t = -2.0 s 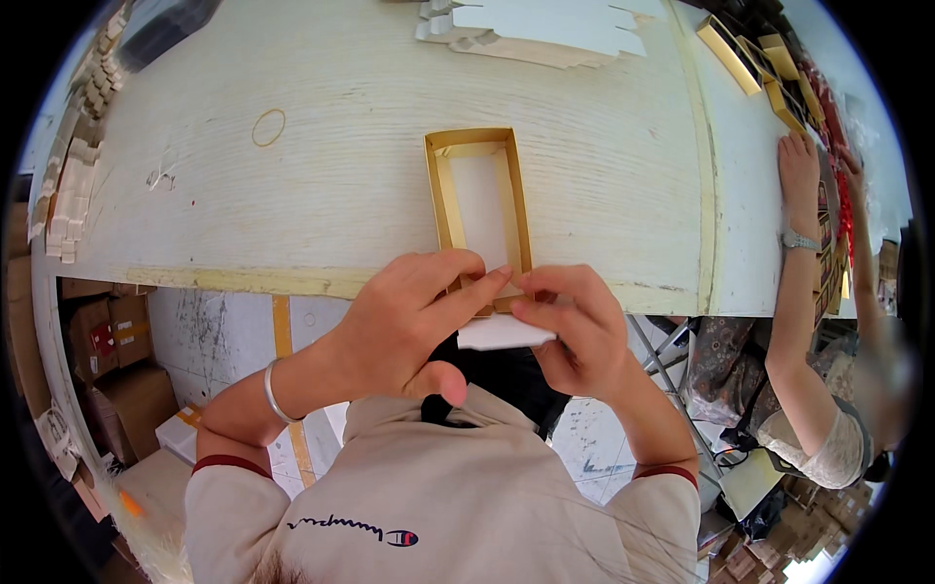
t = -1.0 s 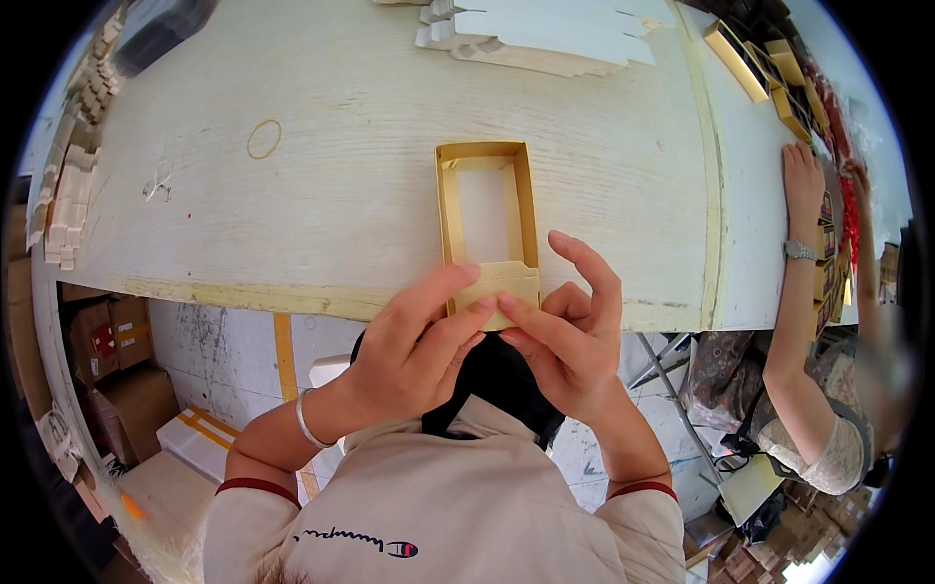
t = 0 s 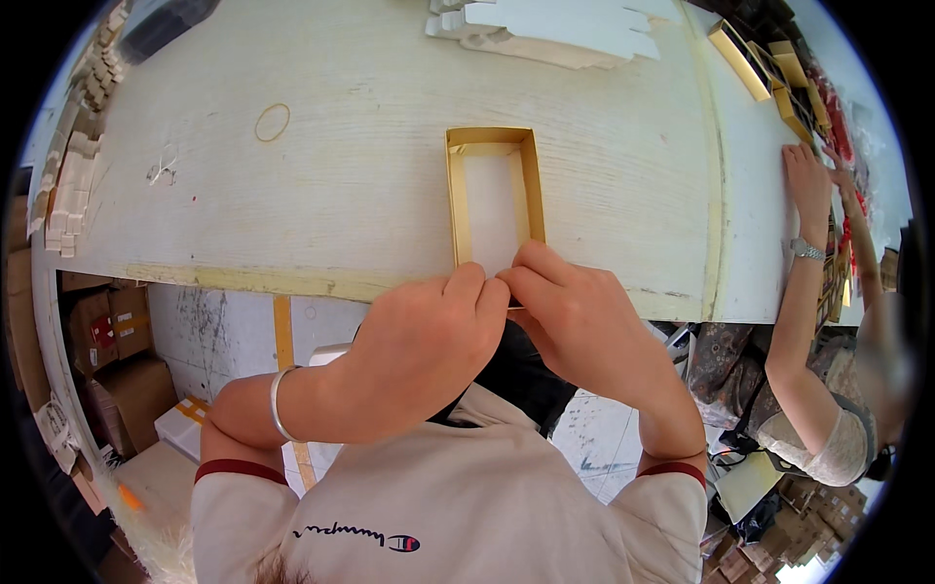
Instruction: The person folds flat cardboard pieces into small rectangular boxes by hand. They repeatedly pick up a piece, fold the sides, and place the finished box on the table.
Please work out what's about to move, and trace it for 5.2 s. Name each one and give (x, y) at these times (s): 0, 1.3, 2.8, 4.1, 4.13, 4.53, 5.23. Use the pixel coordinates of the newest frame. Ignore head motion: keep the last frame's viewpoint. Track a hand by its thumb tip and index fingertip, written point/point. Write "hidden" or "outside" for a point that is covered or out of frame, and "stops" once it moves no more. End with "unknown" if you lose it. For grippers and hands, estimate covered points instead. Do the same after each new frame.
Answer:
gold and white cardboard box: (494, 213) (793, 76) (793, 76) hidden hidden hidden hidden
gold and white cardboard box: (552, 22) outside (511, 228) (506, 197) (507, 199) (539, 234) (514, 260)
left hand: (472, 321)/(474, 305) (462, 207)/(464, 201) (462, 334)/(462, 327) (468, 259)/(476, 259) (467, 262)/(477, 263) (442, 228)/(473, 226) (508, 190)/(531, 176)
right hand: (520, 313)/(515, 298) (589, 68)/(585, 26) (510, 353)/(535, 340) (543, 287)/(534, 264) (541, 293)/(535, 268) (579, 208)/(604, 158) (538, 327)/(537, 304)

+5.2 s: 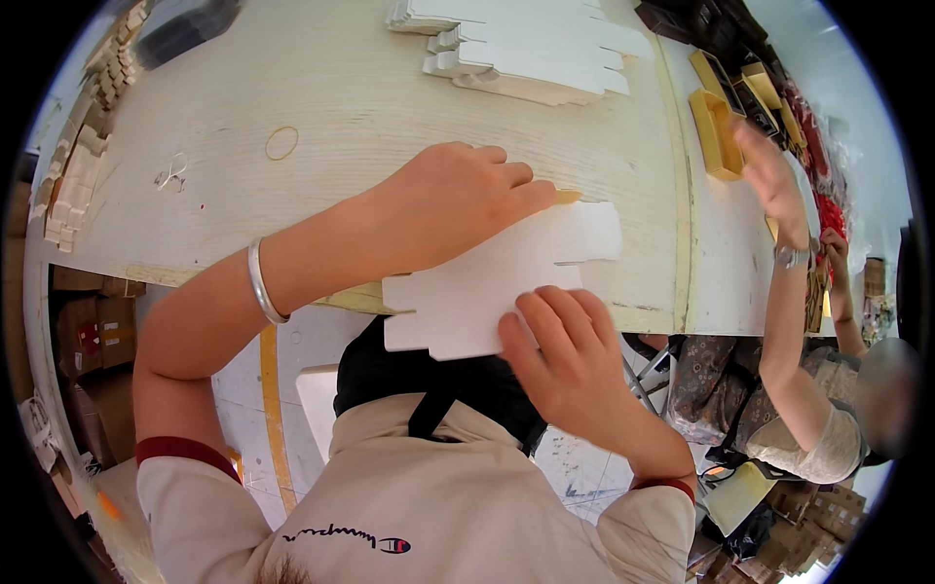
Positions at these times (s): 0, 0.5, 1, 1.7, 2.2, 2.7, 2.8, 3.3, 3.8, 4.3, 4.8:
gold and white cardboard box: (494, 274) (475, 247) (485, 259) (493, 259) (497, 257) (499, 241) (499, 238) (489, 236) (485, 220) (484, 212) (485, 211)
left hand: (490, 214)/(510, 201) (436, 325)/(449, 289) (449, 289)/(455, 274) (442, 258)/(466, 248) (443, 308)/(475, 278) (465, 323)/(470, 301) (478, 319)/(478, 302) (472, 314)/(471, 306) (472, 315)/(472, 292) (471, 300)/(463, 252) (469, 302)/(484, 283)
right hand: (517, 340)/(515, 316) (492, 312)/(491, 279) (513, 307)/(507, 298) (536, 294)/(538, 285) (488, 348)/(504, 322) (497, 321)/(517, 315) (499, 315)/(515, 310) (516, 334)/(492, 297) (501, 314)/(496, 284) (506, 306)/(529, 279) (506, 316)/(511, 279)

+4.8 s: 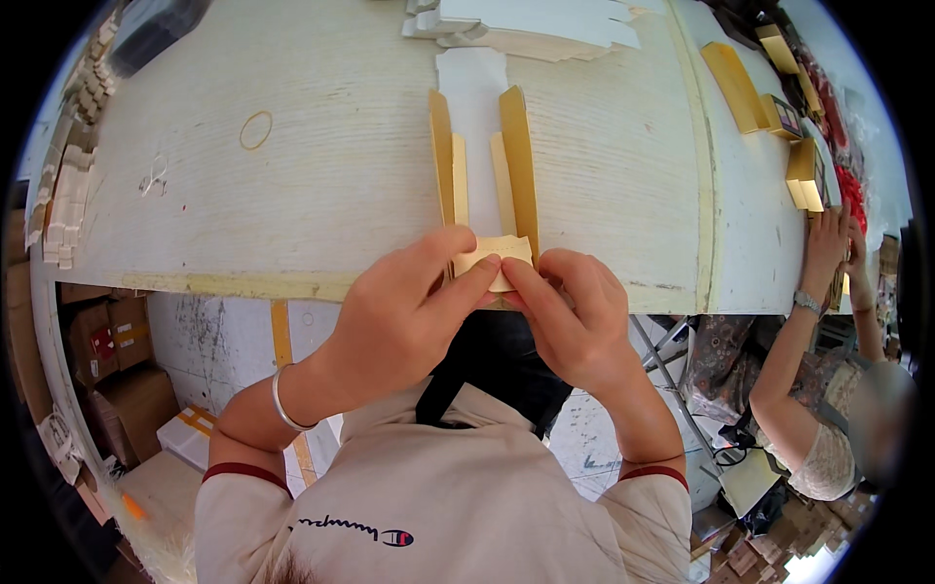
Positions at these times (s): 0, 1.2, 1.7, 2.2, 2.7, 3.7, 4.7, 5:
gold and white cardboard box: (482, 187) (484, 189) (495, 192) (508, 219) (461, 271) (473, 230) (466, 213) (468, 213)
left hand: (468, 289)/(484, 268) (433, 309)/(430, 310) (440, 302)/(439, 289) (403, 248)/(434, 229) (411, 302)/(422, 273) (449, 307)/(443, 300) (457, 329)/(439, 297) (461, 297)/(461, 287)
right hand: (511, 301)/(514, 263) (522, 310)/(514, 281) (522, 312)/(508, 281) (563, 272)/(556, 250) (560, 330)/(526, 289) (492, 318)/(511, 303) (498, 305)/(484, 274) (499, 287)/(508, 256)

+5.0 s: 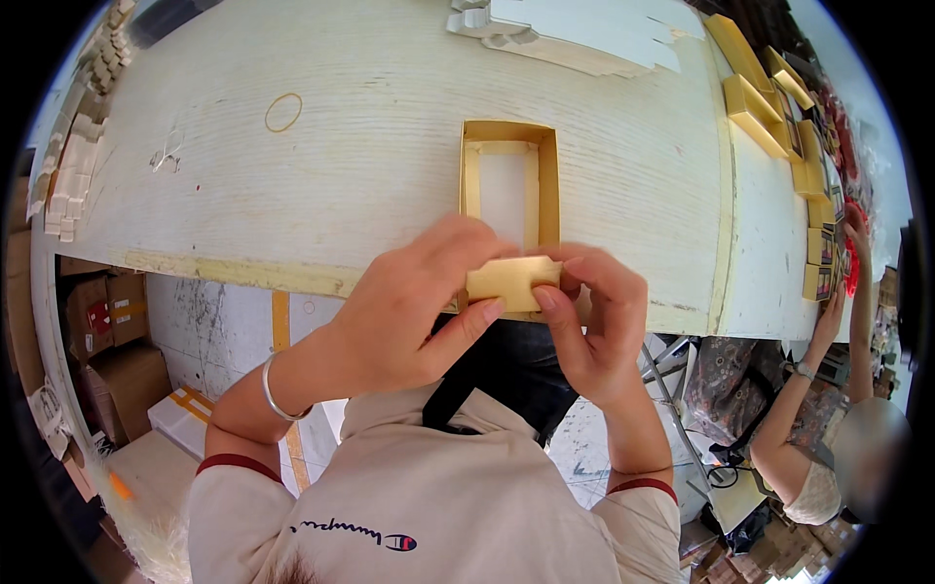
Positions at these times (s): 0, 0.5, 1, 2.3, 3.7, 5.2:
gold and white cardboard box: (508, 216) (516, 211) (503, 204) (494, 226) (757, 115) (757, 115)
gold and white cardboard box: (576, 23) (576, 23) (576, 23) (576, 23) outside (536, 217)
left hand: (492, 302)/(493, 292) (478, 310)/(488, 287) (480, 306)/(487, 294) (456, 195)/(520, 132) outside (485, 266)/(502, 254)
right hand: (529, 294)/(545, 263) (521, 313)/(517, 287) (557, 301)/(554, 268) (531, 315)/(557, 288) (657, 88)/(683, 41) (557, 304)/(550, 283)

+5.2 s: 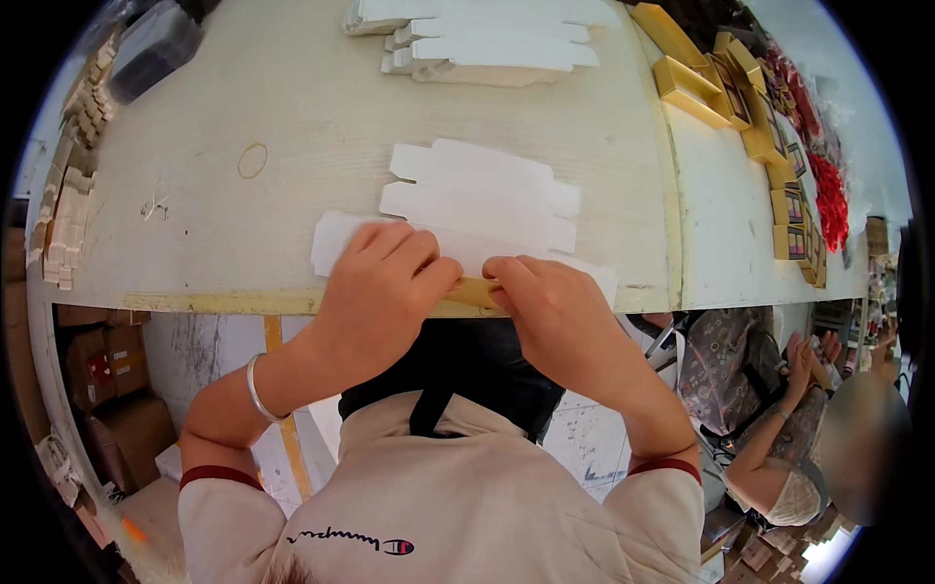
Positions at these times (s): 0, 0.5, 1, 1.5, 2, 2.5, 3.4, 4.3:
gold and white cardboard box: (470, 226) (452, 276) (460, 257) (446, 265) (443, 254) (443, 239) (460, 219) (441, 203)
left hand: (436, 278)/(449, 264) (405, 227)/(441, 182) (445, 210)/(483, 191) (421, 329)/(427, 298) (397, 223)/(406, 179) (387, 257)/(431, 222) (441, 304)/(446, 289) (436, 304)/(439, 269)
right hand: (510, 305)/(498, 285) (517, 350)/(506, 309) (484, 317)/(485, 287) (479, 326)/(485, 314) (498, 302)/(490, 291) (444, 332)/(442, 306) (458, 313)/(472, 292) (475, 302)/(470, 259)

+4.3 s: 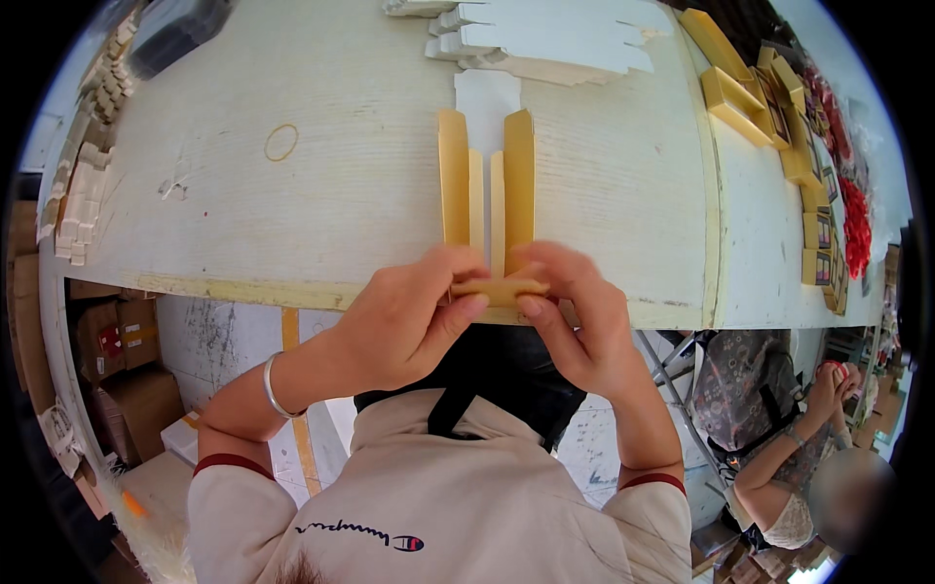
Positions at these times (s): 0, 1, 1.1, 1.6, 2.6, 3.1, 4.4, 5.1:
gold and white cardboard box: (488, 201) (487, 203) (496, 205) (496, 207) (497, 268) (503, 260) (495, 219) (492, 215)
left hand: (473, 306)/(479, 270) (453, 310)/(473, 292) (448, 308)/(472, 294) (452, 310)/(471, 303) (438, 309)/(469, 288) (458, 360)/(467, 333) (487, 319)/(494, 280) (484, 307)/(488, 279)
right hand: (514, 307)/(514, 263) (517, 313)/(520, 307) (520, 310)/(523, 305) (517, 312)/(525, 301) (549, 310)/(535, 275) (560, 362)/(540, 321) (529, 317)/(520, 295) (521, 296)/(513, 265)

